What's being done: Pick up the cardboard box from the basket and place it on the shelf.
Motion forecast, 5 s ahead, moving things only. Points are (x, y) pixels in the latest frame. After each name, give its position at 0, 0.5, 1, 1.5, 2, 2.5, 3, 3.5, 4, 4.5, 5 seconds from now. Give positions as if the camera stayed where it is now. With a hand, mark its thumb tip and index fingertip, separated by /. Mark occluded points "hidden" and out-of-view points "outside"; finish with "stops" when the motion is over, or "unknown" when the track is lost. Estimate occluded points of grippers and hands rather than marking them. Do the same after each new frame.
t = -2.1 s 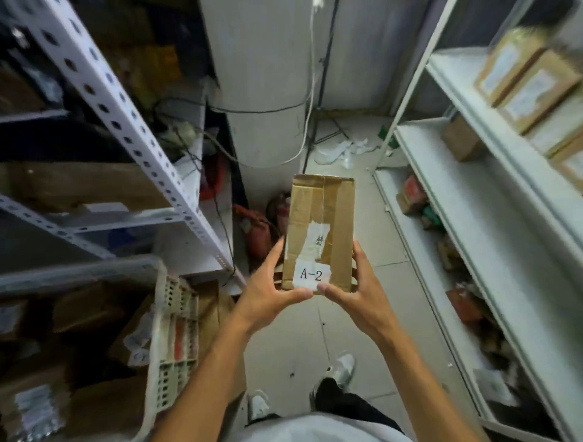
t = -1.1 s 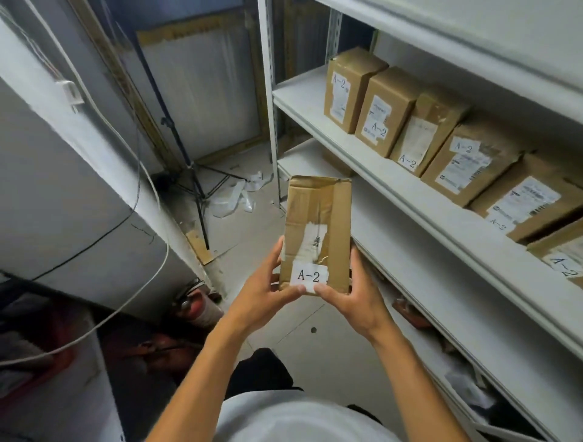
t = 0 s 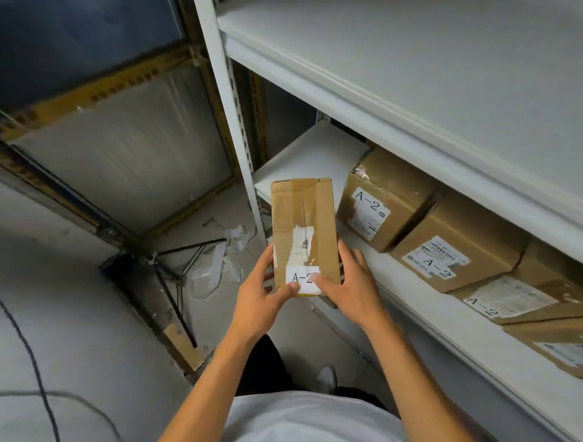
tall taped cardboard box labeled A-2: (304, 235) (309, 186) (319, 170) (332, 170) (324, 175) (324, 175) (324, 175) hidden hidden hidden hidden
left hand: (297, 284)/(276, 240) (271, 207)/(280, 174) (283, 192)/(295, 162) (284, 199)/(300, 163) (281, 197)/(292, 166) (311, 249)/(334, 227) outside/(520, 438) outside unknown
right hand: (313, 273)/(331, 232) (299, 220)/(320, 198) (301, 205)/(328, 183) (300, 208)/(338, 193) (299, 214)/(329, 199) (335, 279)/(367, 271) outside outside unknown

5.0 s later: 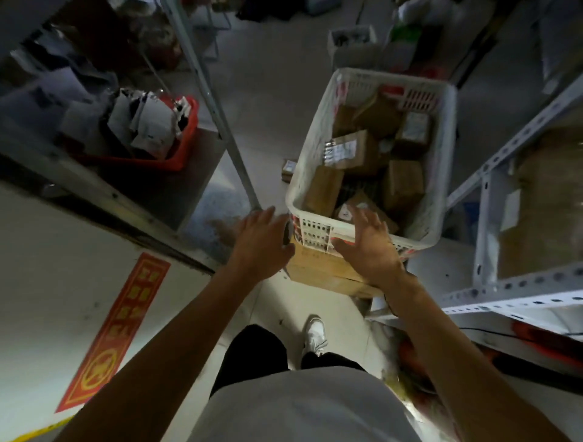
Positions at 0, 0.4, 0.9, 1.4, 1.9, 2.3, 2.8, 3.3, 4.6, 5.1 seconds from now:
small cardboard box labeled A-1: (378, 114) (378, 114) (378, 114) (378, 113) (374, 127) (375, 121) (366, 116) (329, 253) outside hidden
left hand: (292, 246)/(289, 221) (302, 176)/(298, 157) (331, 97)/(337, 82) (360, 115)/(363, 99) (364, 125)/(368, 103) (361, 122)/(360, 106) (355, 108)/(361, 91) (311, 219)/(338, 219) outside unknown
right hand: (332, 240)/(348, 206) (343, 189)/(365, 168) (348, 116)/(371, 101) (372, 108)/(390, 104) (366, 116)/(384, 119) (360, 114)/(387, 116) (346, 111)/(383, 113) (355, 230)/(380, 217) outside unknown

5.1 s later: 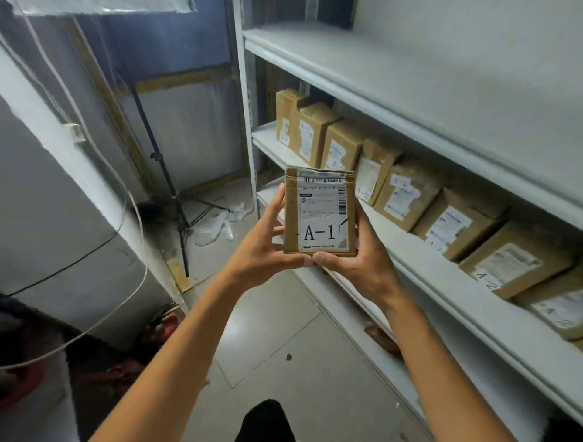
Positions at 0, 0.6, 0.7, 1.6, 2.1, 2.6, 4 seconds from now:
small cardboard box labeled A-1: (320, 211) (537, 59) outside outside outside outside hidden
left hand: (317, 257)/(291, 182) (481, 118)/(516, 14) (530, 121)/(568, 14) outside outside unknown
right hand: (310, 252)/(339, 193) (491, 113)/(580, 54) (536, 122)/outside outside outside unknown

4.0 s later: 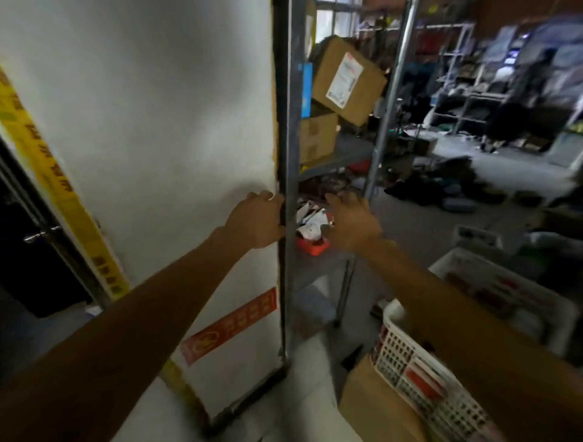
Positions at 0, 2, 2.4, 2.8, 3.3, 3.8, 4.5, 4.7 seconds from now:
cardboard box with tilted A-1 sticker: hidden (460, 360) (455, 372) (471, 337) (457, 313) (432, 321) (435, 317) (436, 320)
left hand: (285, 229)/(277, 200) (450, 349)/(458, 337) (457, 369)/(449, 346) (466, 341)/(458, 312) (438, 315)/(443, 282) (415, 326)/(403, 289) (412, 336)/(413, 301) (406, 332)/(420, 305)
right hand: (321, 229)/(328, 197) (456, 367)/(490, 381) (444, 359)/(450, 381) (460, 335)/(510, 356) (454, 323)/(504, 334) (433, 333)/(468, 349) (420, 316)/(449, 337) (411, 321)/(451, 339)

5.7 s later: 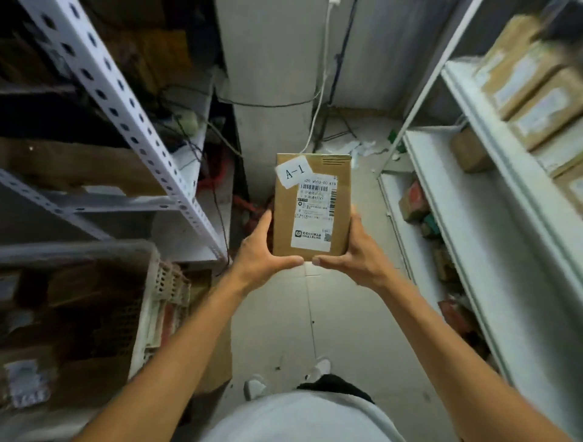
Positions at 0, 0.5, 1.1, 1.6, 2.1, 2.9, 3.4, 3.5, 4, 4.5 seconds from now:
cardboard box with tilted A-1 sticker: (312, 206) outside outside outside outside outside outside outside outside hidden
left hand: (304, 259)/(271, 207) outside outside outside outside outside outside outside outside unknown
right hand: (310, 259)/(334, 202) outside outside outside outside outside outside outside outside unknown

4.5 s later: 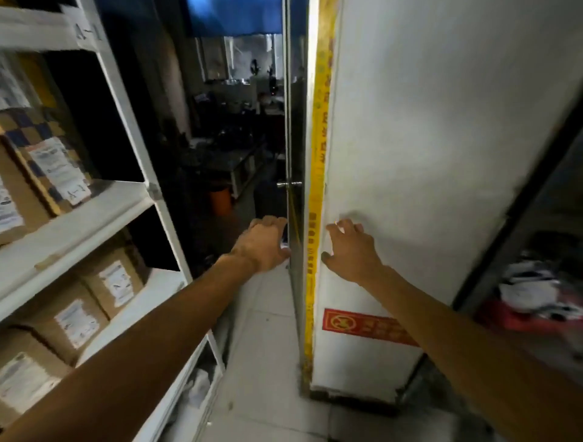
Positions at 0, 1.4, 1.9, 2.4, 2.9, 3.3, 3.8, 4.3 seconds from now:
left hand: (287, 249)/(283, 221) outside outside outside outside outside outside outside
right hand: (321, 253)/(328, 227) outside outside outside outside outside outside outside

